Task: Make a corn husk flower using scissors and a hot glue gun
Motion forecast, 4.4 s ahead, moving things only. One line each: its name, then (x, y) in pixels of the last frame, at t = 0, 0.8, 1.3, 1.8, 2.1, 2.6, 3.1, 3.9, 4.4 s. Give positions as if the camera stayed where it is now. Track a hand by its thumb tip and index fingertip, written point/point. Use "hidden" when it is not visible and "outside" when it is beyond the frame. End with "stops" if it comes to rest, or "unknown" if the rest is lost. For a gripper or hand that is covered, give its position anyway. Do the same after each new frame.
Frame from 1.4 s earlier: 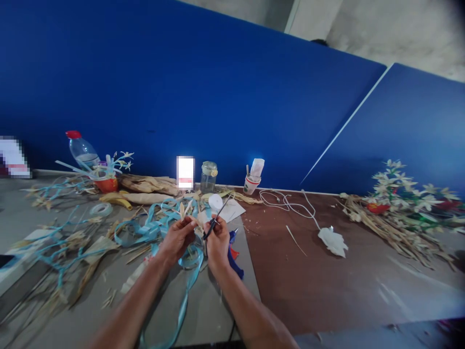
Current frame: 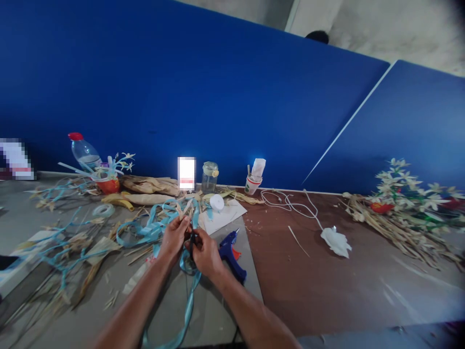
black-handled scissors: (193, 231) (194, 230) (196, 228) (195, 227) (195, 228) (194, 228) (215, 221) (216, 220) (208, 228)
right hand: (189, 244)/(188, 234) (187, 241)/(188, 233) (190, 237)/(191, 231) (191, 239)/(191, 232) (191, 238)/(189, 232) (191, 239)/(190, 229) (206, 225)/(211, 217) (209, 223)/(214, 214) (200, 233)/(204, 224)

